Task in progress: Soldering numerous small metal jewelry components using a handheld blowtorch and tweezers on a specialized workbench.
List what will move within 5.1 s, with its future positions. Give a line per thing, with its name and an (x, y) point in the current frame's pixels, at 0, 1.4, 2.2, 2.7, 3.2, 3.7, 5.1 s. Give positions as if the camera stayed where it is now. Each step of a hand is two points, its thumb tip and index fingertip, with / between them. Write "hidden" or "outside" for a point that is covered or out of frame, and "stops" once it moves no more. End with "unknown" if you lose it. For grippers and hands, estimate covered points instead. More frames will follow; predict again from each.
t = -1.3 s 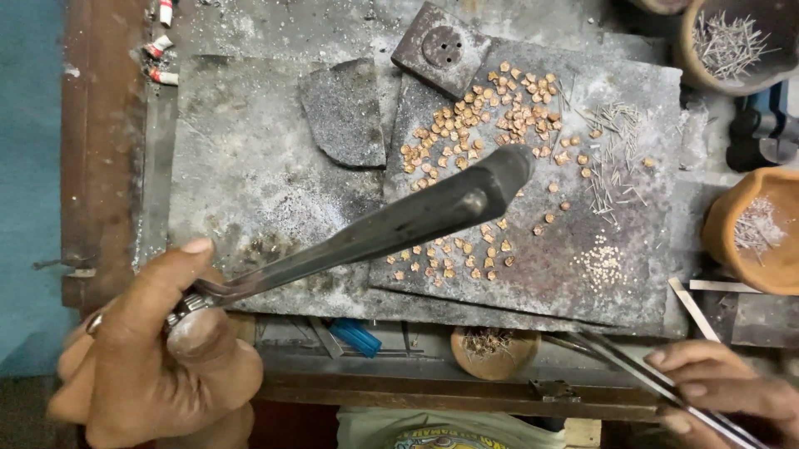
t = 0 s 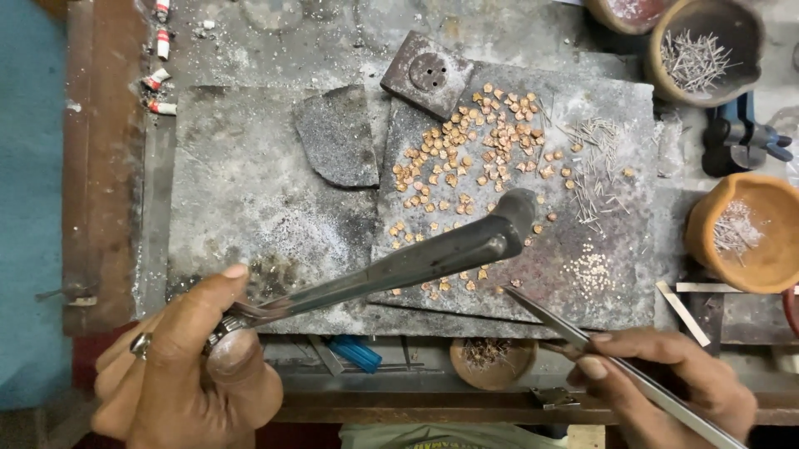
metal handheld blowtorch: (381, 274) (390, 284) (397, 280) (392, 253) (395, 248) (405, 246) (436, 271)
long steel tweezers: (628, 370) (676, 332) (649, 358) (719, 207) (702, 180) (733, 261) (704, 308)
thin silver pin: hidden hidden hidden hidden hidden (592, 204) (566, 237)
left hand: (236, 322)/(228, 270) (240, 311)/(241, 264) (247, 320)/(252, 265) (251, 303)/(250, 259) (263, 313)/(262, 255) (274, 308)/(269, 256) (317, 320)/(313, 265)
right hand: (581, 355)/(594, 347) (616, 309)/(631, 288) (598, 344)/(610, 323) (673, 214)/(690, 181) (613, 156)/(632, 137) (688, 255)/(695, 235) (668, 312)/(672, 280)

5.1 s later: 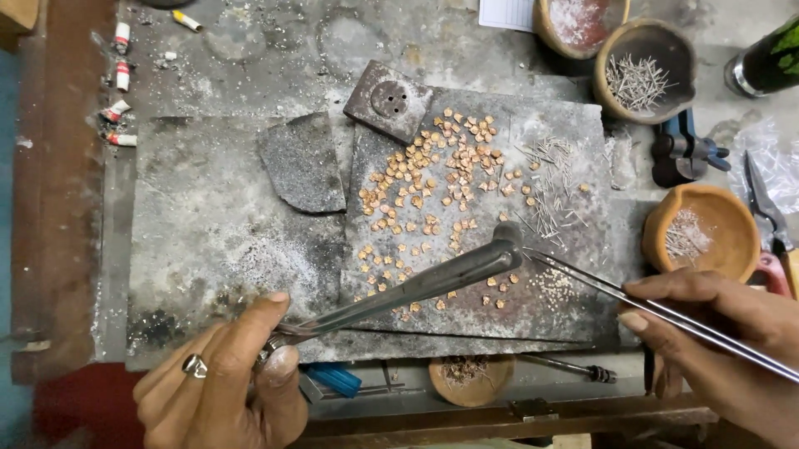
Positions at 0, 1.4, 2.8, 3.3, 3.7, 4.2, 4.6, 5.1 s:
metal handheld blowtorch: (399, 294) (451, 326) (452, 323) (437, 319) (442, 337) (441, 329) stops
long steel tweezers: (662, 313) (670, 354) (663, 350) (653, 358) (621, 375) (610, 371) stops
left hand: (279, 352)/(276, 295) (348, 358)/(348, 306) (357, 359)/(355, 304) (319, 348)/(323, 302) (309, 346)/(322, 305) (321, 348)/(327, 304) (330, 347)/(333, 305) (329, 345)/(335, 304)
right hand: (629, 319)/(632, 288) (631, 335)/(647, 329) (631, 335)/(647, 327) (629, 344)/(644, 342) (613, 386)/(630, 374) (601, 375)/(618, 372) (602, 369)/(614, 366) (601, 374)/(616, 363)

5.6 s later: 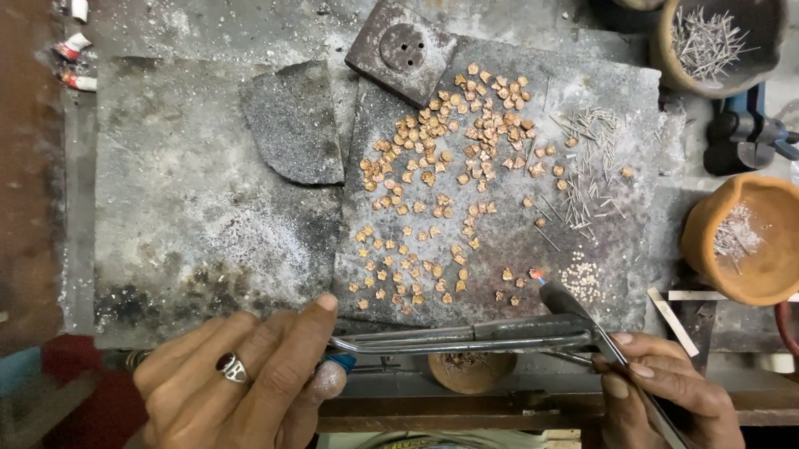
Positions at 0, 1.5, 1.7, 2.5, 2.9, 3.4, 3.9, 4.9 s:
metal handheld blowtorch: (462, 337) (439, 325) (444, 336) (471, 349) (471, 348) (471, 346) (423, 310) (433, 334)
long steel tweezers: (633, 377) (684, 365) (700, 367) (696, 381) (696, 379) (696, 376) (696, 384) (694, 386)
small copper flower piece: (536, 273) hidden hidden hidden (551, 287) (551, 285) (542, 282) (526, 277)
left hand: (324, 360)/(330, 301) (290, 364)/(293, 295) (293, 374)/(300, 300) (336, 380)/(341, 308) (340, 385)/(342, 305) (341, 381)/(341, 303) (261, 358)/(265, 291) (267, 376)/(271, 298)
right hand: (620, 377)/(639, 371) (624, 331)/(639, 310) (661, 349)/(673, 335) (669, 369)/(682, 364) (669, 367)/(681, 362) (670, 367)/(681, 362) (668, 372)/(680, 365) (646, 368)/(656, 360)

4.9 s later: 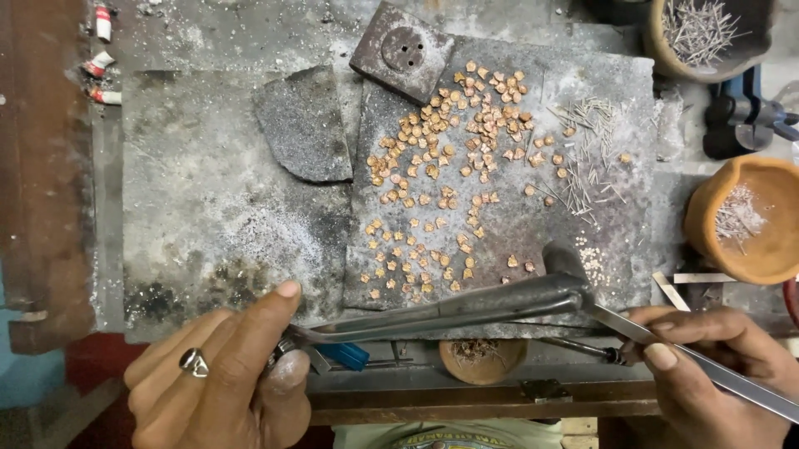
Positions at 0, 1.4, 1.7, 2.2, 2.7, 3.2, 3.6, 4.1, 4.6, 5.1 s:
metal handheld blowtorch: (439, 313) (437, 326) (439, 319) (439, 316) (438, 309) (444, 316) (455, 321) (459, 319) (460, 319) (445, 308)
long steel tweezers: (699, 364) (670, 349) (665, 347) (656, 342) (650, 355) (640, 359) (641, 363) (641, 364) stops
left hand: (288, 352)/(288, 284) (294, 353)/(299, 290) (304, 347)/(309, 284) (306, 339)/(311, 287) (299, 342)/(306, 279) (306, 338)/(312, 289) (324, 346)/(327, 288) (331, 345)/(333, 286) (329, 347)/(334, 287) (293, 340)/(303, 280)
right hand: (651, 349)/(660, 341) (641, 341)/(657, 335) (631, 332)/(647, 329) (628, 331)/(645, 329) (622, 345)/(639, 335) (630, 358)/(637, 342) (634, 362)/(644, 350) (625, 357)/(644, 351) stops

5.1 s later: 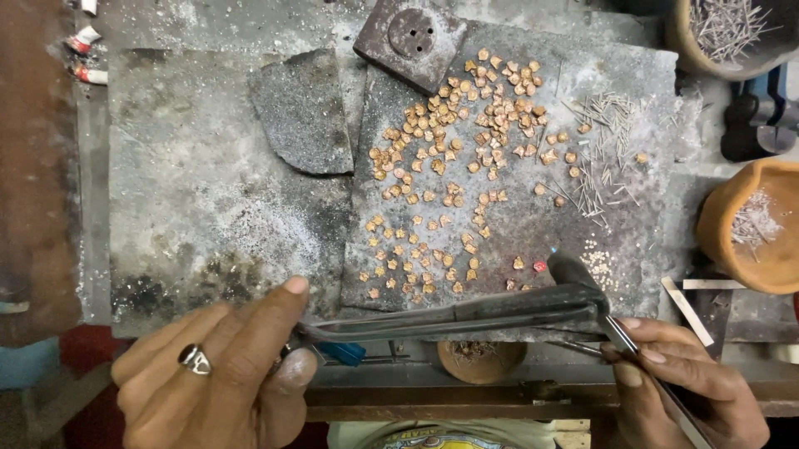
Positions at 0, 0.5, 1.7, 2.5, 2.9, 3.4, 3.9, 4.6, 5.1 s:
metal handheld blowtorch: (452, 316) (424, 302) (420, 288) (428, 288) (447, 300) (449, 297) (447, 297) (447, 297) (454, 303)
long steel tweezers: (652, 377) (669, 377) (652, 413) (717, 294) (746, 380) (727, 369) (708, 360) (710, 368) (645, 388)
small copper flower piece: (539, 266) hidden (515, 363) hidden hidden hidden hidden hidden hidden
left hand: (289, 347)/(301, 281) (254, 347)/(256, 278) (257, 344)/(256, 272) (286, 343)/(289, 272) (304, 346)/(309, 277) (313, 334)/(316, 274) (309, 339)/(311, 273) (315, 342)/(312, 275) (326, 345)/(320, 277)
right hand: (629, 370)/(648, 359) (648, 372)/(667, 360) (664, 435)/(648, 404) (667, 285)/(677, 252) (693, 375)/(699, 363) (685, 344)/(701, 346) (665, 333)/(679, 336) (672, 342)/(686, 344) (618, 371)/(633, 368)

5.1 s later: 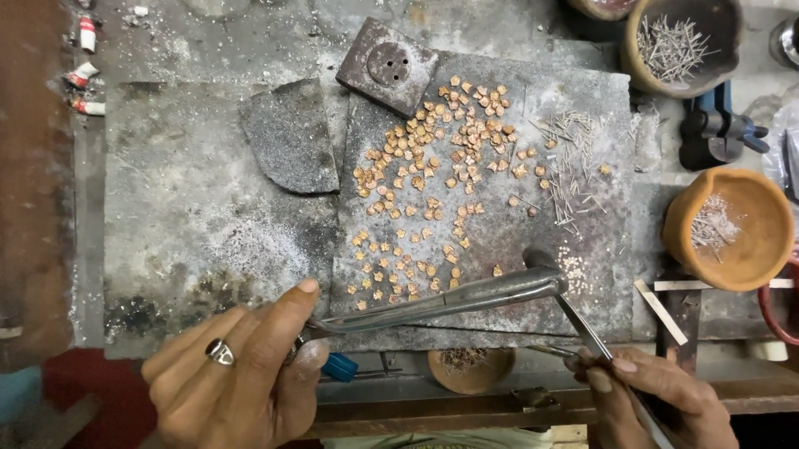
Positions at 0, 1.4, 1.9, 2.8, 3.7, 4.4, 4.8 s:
metal handheld blowtorch: (434, 306) (444, 310) (438, 307) (418, 309) (429, 335) stops
long steel tweezers: (624, 384) (641, 352) (644, 358) (645, 366) (632, 360) (624, 369) (620, 387)
left hand: (315, 349)/(309, 286) (330, 346)/(329, 290) (314, 344)/(312, 284) (275, 358)/(274, 287) (297, 357)/(297, 300) (303, 357)/(303, 300) (305, 357)/(306, 303)
right hand: (599, 369)/(612, 366) (619, 329)/(631, 335) (623, 334)/(635, 336) (618, 349)/(630, 349) (604, 343)/(623, 344) (603, 348)/(621, 355) (604, 375)/(622, 375)

